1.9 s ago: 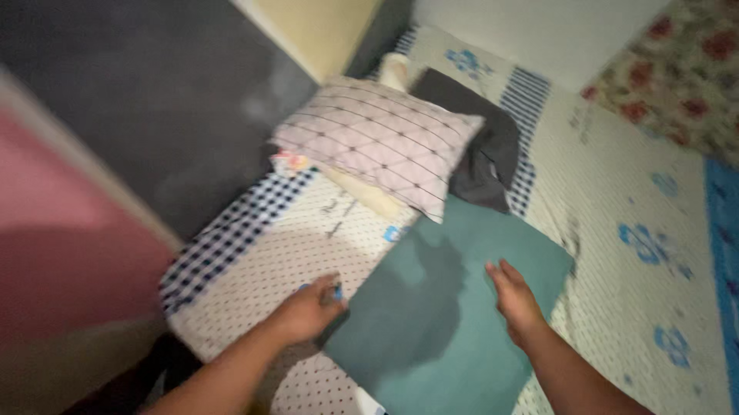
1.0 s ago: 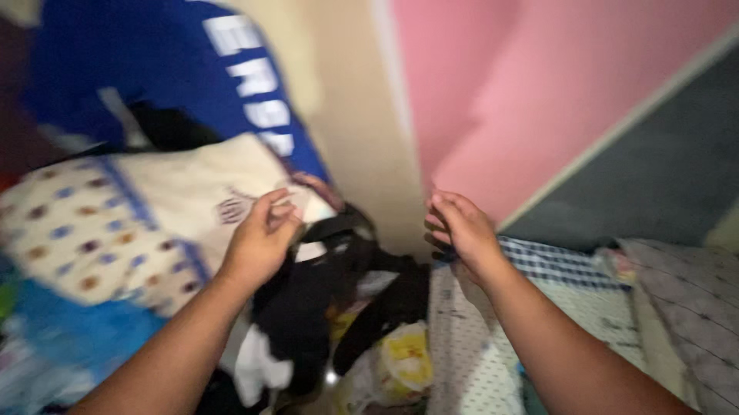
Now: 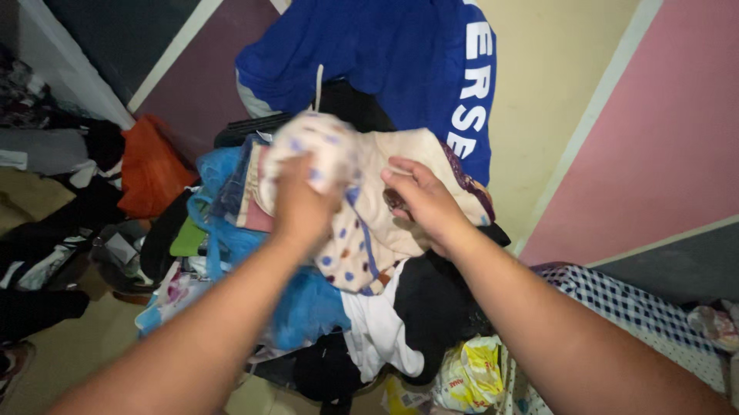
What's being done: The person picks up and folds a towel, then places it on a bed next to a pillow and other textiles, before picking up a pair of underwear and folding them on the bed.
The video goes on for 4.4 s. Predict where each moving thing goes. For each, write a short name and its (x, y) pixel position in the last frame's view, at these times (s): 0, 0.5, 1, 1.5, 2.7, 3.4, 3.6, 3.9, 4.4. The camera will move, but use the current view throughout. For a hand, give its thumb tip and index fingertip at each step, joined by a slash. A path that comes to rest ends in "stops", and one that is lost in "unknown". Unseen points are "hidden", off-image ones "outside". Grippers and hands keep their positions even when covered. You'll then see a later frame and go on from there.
cream towel with dots and stripes: (350, 207) (392, 208) (525, 244) outside outside outside outside hidden hidden
left hand: (336, 179)/(313, 151) (372, 222)/(347, 159) (443, 158)/(443, 124) (690, 203)/(737, 166) outside outside outside unknown
right hand: (385, 175)/(388, 162) (419, 183)/(426, 162) (618, 236)/(653, 175) outside outside unknown

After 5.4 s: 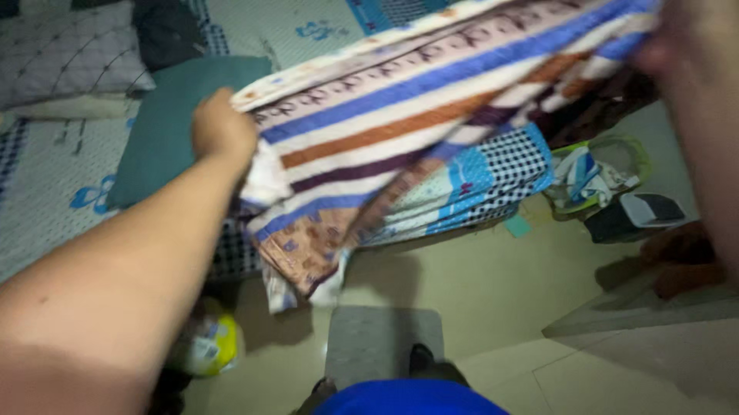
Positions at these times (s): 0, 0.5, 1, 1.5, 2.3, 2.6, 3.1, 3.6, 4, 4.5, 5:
cream towel with dots and stripes: (393, 138) (478, 161) (502, 190) (487, 208) (515, 190) (497, 185) (480, 167) (471, 205) (457, 184) (447, 195) (478, 198)
left hand: (244, 113)/(242, 101) (348, 86)/(344, 73) (394, 77)/(380, 91) (410, 98)/(394, 101) (597, 88)/(593, 31) (560, 62)/(545, 53) (529, 16)/(519, 5) (473, 122)/(464, 99) (445, 25)/(441, 25) (392, 69)/(381, 43) (523, 82)/(513, 71)
right hand: outside outside outside (686, 134)/(677, 145) (601, 46)/(584, 61) (547, 124)/(538, 103) (554, 92)/(543, 95) (527, 104)/(516, 106) (492, 149)/(482, 152) (534, 160)/(516, 164) (518, 129)/(507, 114)

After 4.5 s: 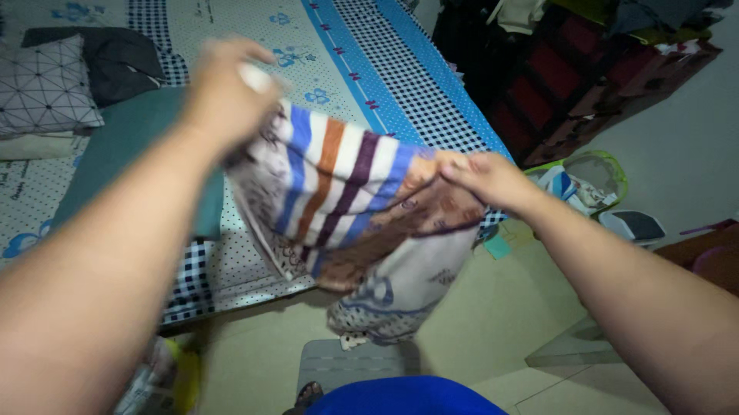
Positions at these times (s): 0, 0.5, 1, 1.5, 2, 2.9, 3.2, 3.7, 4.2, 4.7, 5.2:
cream towel with dots and stripes: (360, 213) (379, 218) (344, 187) (362, 218) (367, 219) (388, 250) (404, 224) (412, 232) (399, 221) (407, 251) (423, 221)
left hand: (283, 89)/(266, 62) (406, 98)/(398, 87) (245, 14)/(241, 4) (342, 127)/(337, 119) (312, 177)/(307, 139) (406, 218)/(411, 199) (399, 168)/(401, 157) (417, 228)/(417, 192) (381, 193)/(371, 170) (414, 228)/(420, 207) (366, 170)/(364, 151)
right hand: (445, 171)/(432, 175) (409, 146)/(404, 128) (436, 214)/(432, 218) (439, 140)/(458, 111) (462, 106)/(459, 108) (432, 121)/(428, 128) (462, 136)/(464, 132) (462, 132)/(470, 128) (575, 115)/(597, 91) (458, 200)/(459, 182) (553, 128)/(564, 133)

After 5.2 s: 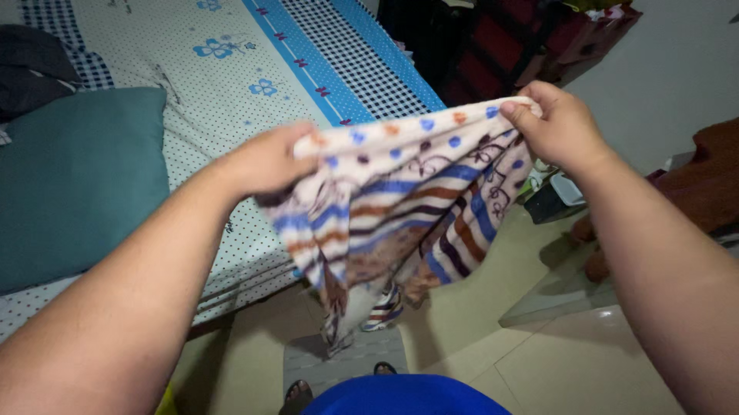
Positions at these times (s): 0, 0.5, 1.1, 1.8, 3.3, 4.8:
cream towel with dots and stripes: (387, 213) (379, 230) (374, 229) (374, 237) (405, 220) (410, 232)
left hand: (323, 166)/(320, 147) (397, 154)/(396, 114) (372, 114)/(374, 125) (407, 149)/(394, 135) (427, 124)/(412, 111) (415, 160)/(410, 143)
right hand: (503, 109)/(514, 114) (406, 143)/(397, 107) (421, 150)/(420, 138) (420, 122)/(420, 114) (435, 112)/(442, 113) (429, 149)/(437, 135)

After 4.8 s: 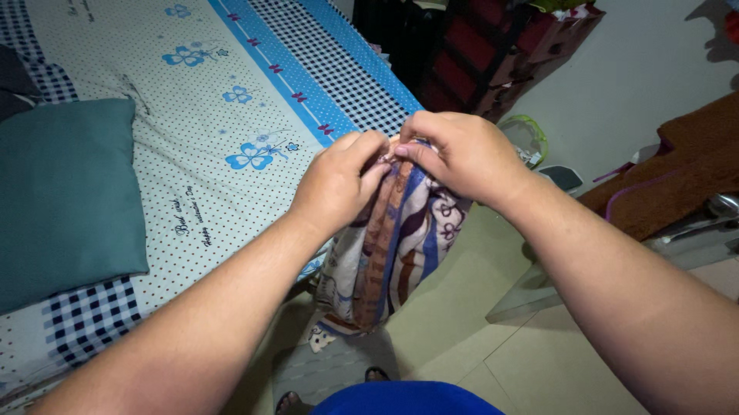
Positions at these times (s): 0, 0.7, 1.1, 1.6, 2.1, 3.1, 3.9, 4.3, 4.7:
cream towel with dots and stripes: (387, 236) (384, 254) (390, 243) (414, 195) (396, 229) (401, 235) (418, 205) (385, 240) (415, 213)
left hand: (387, 164)/(381, 148) (391, 190)/(382, 183) (398, 184)/(385, 170) (408, 164)/(392, 141) (379, 176)/(368, 165) (423, 136)/(413, 117) (370, 151)/(363, 151) (415, 153)/(396, 146) (352, 203)/(339, 188)
right hand: (399, 152)/(407, 138) (401, 188)/(403, 175) (398, 158)/(413, 143) (434, 69)/(443, 60) (405, 129)/(413, 119) (419, 144)/(423, 144) (521, 102)/(541, 68) (409, 162)/(415, 153) (501, 50)/(509, 50)

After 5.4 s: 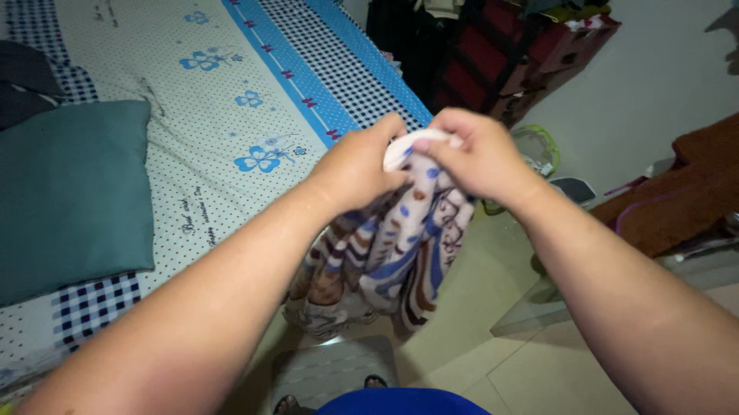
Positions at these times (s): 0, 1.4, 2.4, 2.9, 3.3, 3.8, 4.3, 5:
cream towel with dots and stripes: (387, 242) (384, 218) (344, 252) (341, 253) (345, 224) (330, 250) (339, 237) (337, 245)
left hand: (409, 174)/(397, 143) (316, 192)/(313, 189) (304, 178)/(298, 171) (345, 194)/(331, 185) (308, 173)/(286, 167) (338, 180)/(321, 152) (295, 176)/(307, 158) (335, 176)/(328, 156)
right hand: (422, 146)/(427, 144) (528, 52)/(524, 58) (391, 172)/(388, 160) (361, 156)/(358, 153) (419, 108)/(415, 103) (368, 152)/(367, 145) (383, 144)/(373, 140) (360, 185)/(349, 134)

